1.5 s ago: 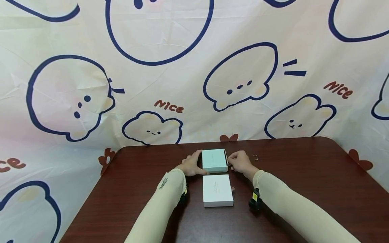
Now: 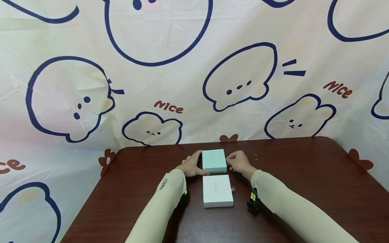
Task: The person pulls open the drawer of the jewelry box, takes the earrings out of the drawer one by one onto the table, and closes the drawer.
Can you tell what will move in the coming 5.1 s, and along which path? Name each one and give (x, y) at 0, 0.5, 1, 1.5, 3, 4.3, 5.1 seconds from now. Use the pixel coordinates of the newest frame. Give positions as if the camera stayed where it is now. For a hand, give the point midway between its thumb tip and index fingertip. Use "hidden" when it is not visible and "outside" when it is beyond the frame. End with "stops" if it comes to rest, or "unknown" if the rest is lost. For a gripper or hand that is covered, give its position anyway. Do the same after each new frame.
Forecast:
left hand: (202, 161) (202, 161) (203, 161) (203, 161) (198, 161) (198, 169) (202, 179)
right hand: (222, 160) (222, 160) (222, 160) (223, 161) (233, 161) (233, 175) (233, 185)

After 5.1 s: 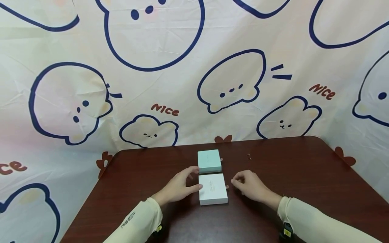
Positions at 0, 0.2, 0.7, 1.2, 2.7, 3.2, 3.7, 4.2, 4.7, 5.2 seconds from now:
left hand: (197, 177) (197, 179) (199, 181) (200, 184) (201, 188) stops
right hand: (227, 182) (228, 184) (226, 187) (224, 188) stops

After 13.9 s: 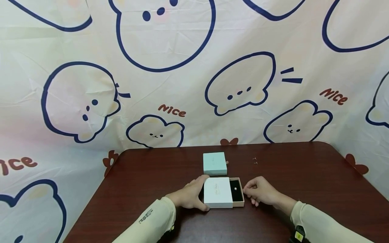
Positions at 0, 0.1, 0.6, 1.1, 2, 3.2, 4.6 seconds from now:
right hand: (239, 193) (239, 193) (241, 193) (241, 193) (245, 193) (247, 193) (254, 193)

